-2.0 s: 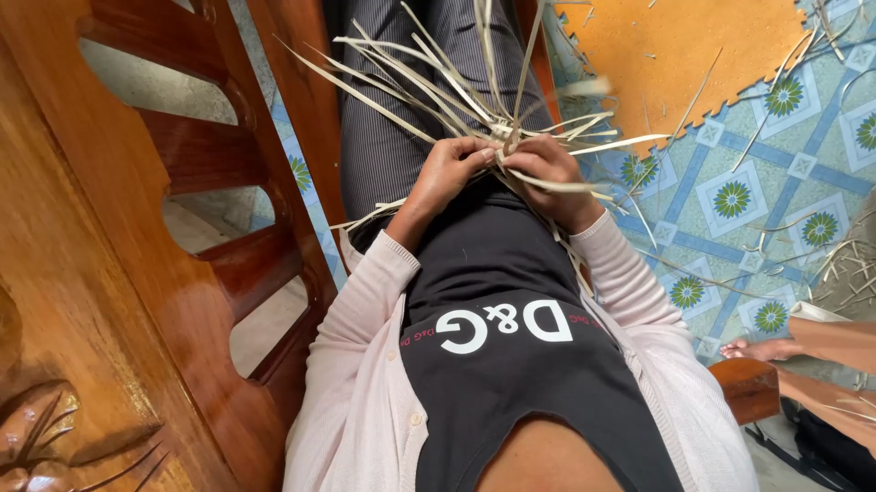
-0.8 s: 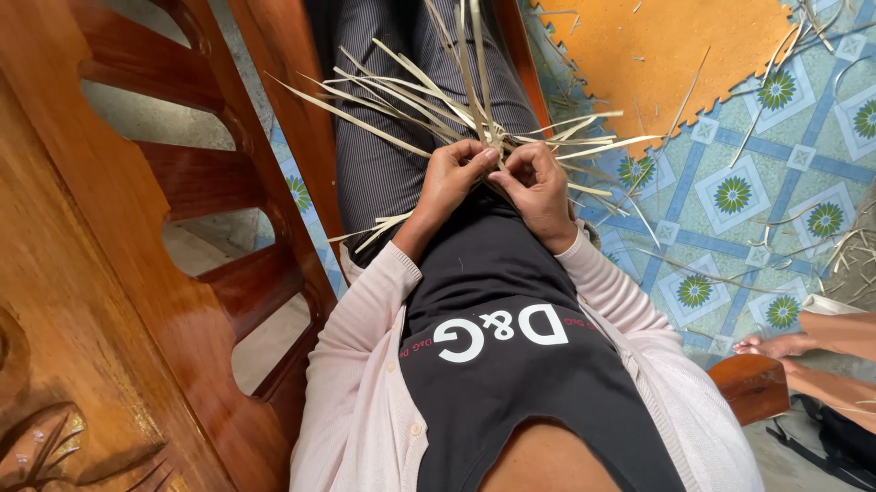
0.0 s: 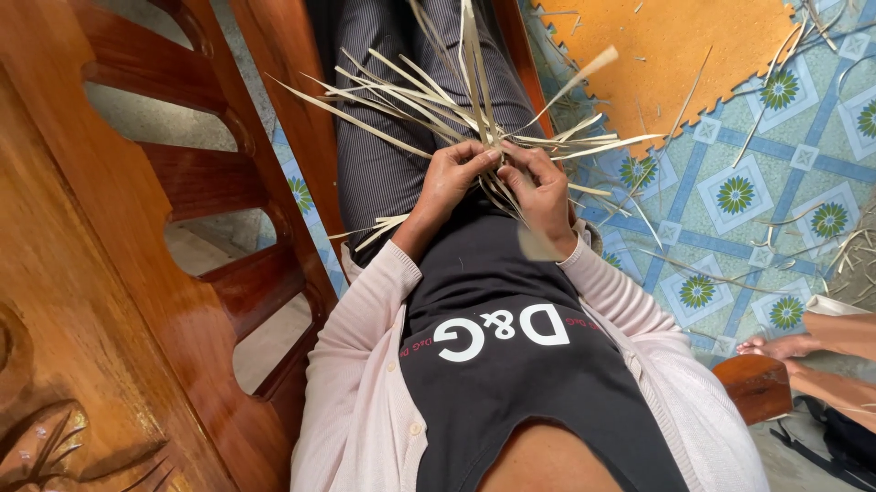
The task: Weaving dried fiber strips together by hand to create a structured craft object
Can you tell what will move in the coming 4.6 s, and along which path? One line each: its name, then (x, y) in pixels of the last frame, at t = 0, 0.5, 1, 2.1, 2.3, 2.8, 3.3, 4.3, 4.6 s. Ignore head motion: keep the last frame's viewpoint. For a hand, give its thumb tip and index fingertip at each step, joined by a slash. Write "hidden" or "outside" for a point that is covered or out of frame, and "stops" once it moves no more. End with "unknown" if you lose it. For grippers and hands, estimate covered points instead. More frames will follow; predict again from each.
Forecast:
left hand: (502, 154)/(499, 156) (345, 115)/(370, 108) (490, 153)/(479, 154) (499, 153)/(504, 151) (498, 151)/(501, 147) (499, 153)/(501, 149) (493, 148)/(492, 142) (503, 153)/(488, 142) (499, 178)/(471, 159)
right hand: (497, 165)/(505, 139) (495, 172)/(497, 144) (485, 174)/(492, 148) (499, 162)/(496, 162) (503, 161)/(496, 161) (494, 138)/(504, 124) (504, 169)/(507, 168) (502, 155)/(502, 119) (508, 144)/(500, 129)

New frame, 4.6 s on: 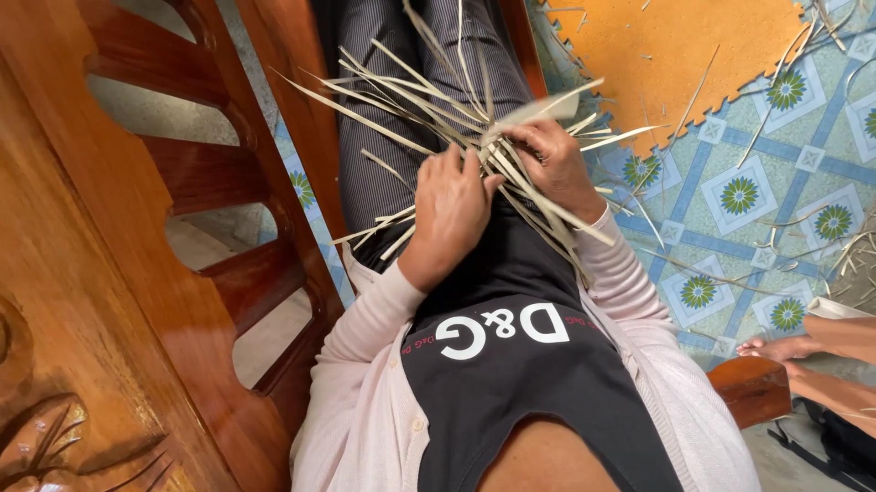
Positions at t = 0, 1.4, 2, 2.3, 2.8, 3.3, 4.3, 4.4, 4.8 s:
left hand: (502, 176)/(475, 157) (487, 146)/(488, 146) (484, 146)/(487, 144) (485, 147)/(490, 143) (485, 154)/(492, 145) (494, 159)/(496, 147) (465, 131)/(460, 143) (470, 133)/(463, 139) (467, 130)/(470, 142)
right hand: (512, 143)/(503, 127) (512, 147)/(511, 131) (494, 166)/(499, 154) (500, 151)/(499, 152) (492, 141)/(488, 130) (515, 144)/(505, 141) (497, 172)/(494, 116) (488, 175)/(489, 120) (488, 184)/(479, 132)

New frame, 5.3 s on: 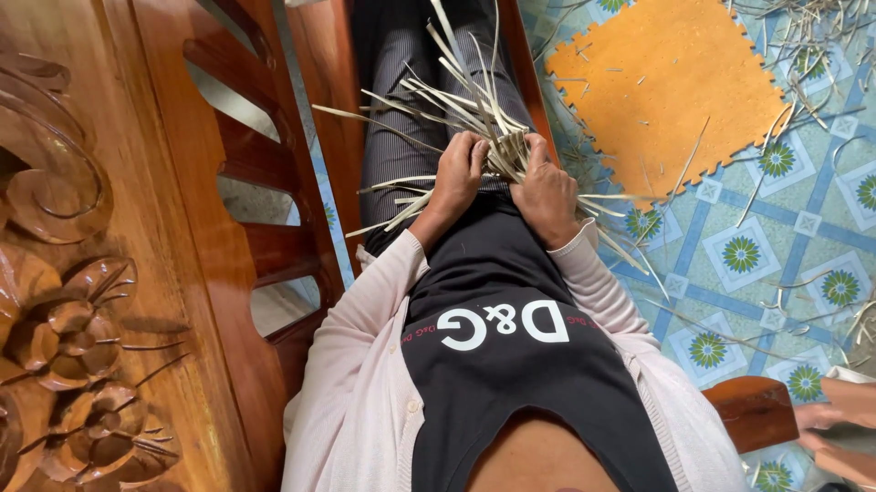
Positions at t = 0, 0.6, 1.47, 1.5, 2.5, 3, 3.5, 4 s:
woven bundle of dried fiber strips: (506, 150) (512, 154) (496, 161) (496, 160) (504, 165) (492, 165) stops
left hand: (486, 139)/(485, 146) (494, 144)/(491, 150) (485, 147)/(486, 156) (484, 147)/(486, 156) (484, 175)/(483, 169) (490, 176)/(487, 169) (494, 174)/(492, 166) (489, 165)/(486, 171)
right hand: (517, 184)/(528, 136) (517, 185)/(529, 139) (509, 190)/(511, 147) (509, 189)/(512, 147) (564, 181)/(560, 159) (495, 175)/(496, 168) stops

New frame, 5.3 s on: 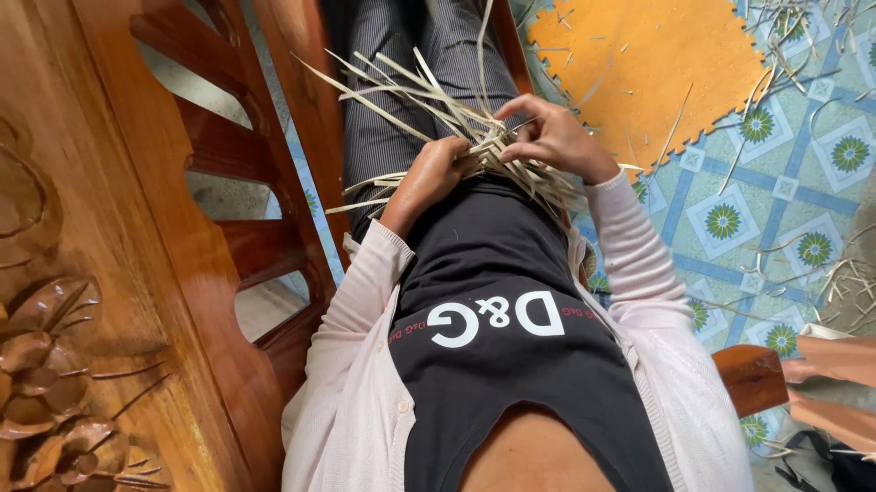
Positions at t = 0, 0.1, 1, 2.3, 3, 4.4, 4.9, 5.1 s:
woven bundle of dried fiber strips: (491, 145) (489, 143) (478, 134) (474, 138) (489, 144) (475, 125) stops
left hand: (473, 166)/(475, 158) (471, 164)/(478, 146) (478, 140)/(480, 136) (465, 131)/(467, 132) (480, 144)/(479, 142) (453, 135)/(460, 125) (461, 125)/(460, 114) (451, 124)/(460, 115)
right hand: (502, 153)/(498, 114) (502, 153)/(509, 126) (476, 126)/(475, 121) (492, 171)/(487, 163) (475, 181)/(503, 84) (512, 143)/(500, 114) (512, 152)/(499, 113) (513, 151)/(501, 114)

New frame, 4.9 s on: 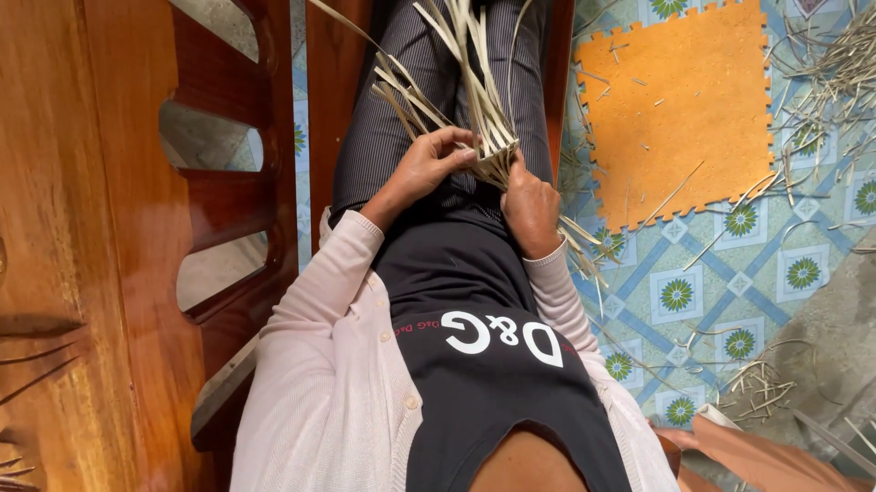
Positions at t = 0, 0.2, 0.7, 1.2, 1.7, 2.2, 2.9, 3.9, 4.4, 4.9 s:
left hand: (479, 154)/(483, 141) (470, 149)/(482, 143) (481, 163)/(482, 157) (483, 158)/(479, 160) (495, 162)/(478, 160) (486, 157)/(482, 154) (507, 140)/(491, 151) (410, 105)/(435, 107) (456, 147)/(477, 151) (467, 131)/(479, 151)

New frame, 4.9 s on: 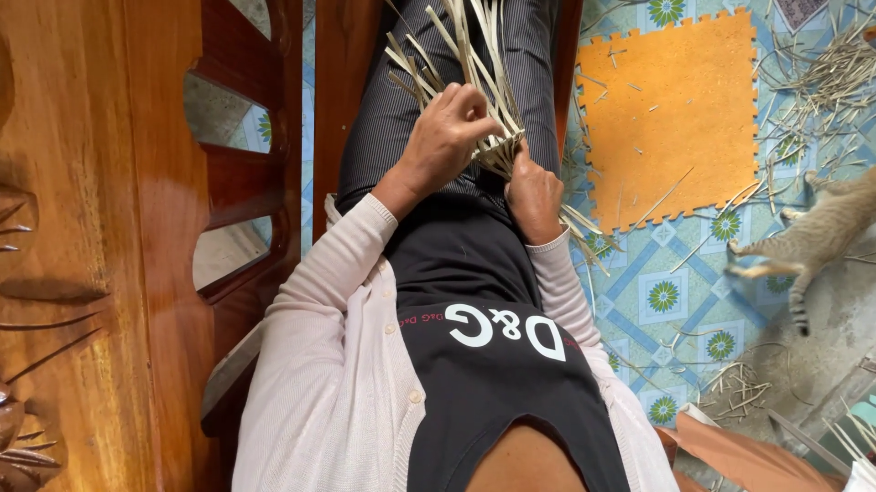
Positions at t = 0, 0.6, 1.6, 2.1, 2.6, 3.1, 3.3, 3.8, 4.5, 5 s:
woven bundle of dried fiber strips: (500, 149) (502, 150) (519, 145) (528, 148) (527, 147) (526, 144) (530, 146) (531, 146) (523, 147) (534, 148)
left hand: (484, 116)/(494, 137) (480, 141)/(496, 159) (504, 152)/(504, 147) (506, 155)/(506, 150) (515, 157)/(516, 151) (515, 151)/(516, 149) (513, 151)/(514, 151) (520, 151)/(513, 155) (529, 147)/(519, 153) (548, 154)/(531, 162)
right hand: (523, 176)/(526, 138) (522, 178)/(525, 137) (537, 180)/(543, 123) (529, 164)/(539, 160) (534, 157)/(535, 156) (526, 174)/(535, 167) (533, 170)/(540, 169) (551, 174)/(551, 175) (531, 155)/(538, 149) (565, 176)/(573, 179)

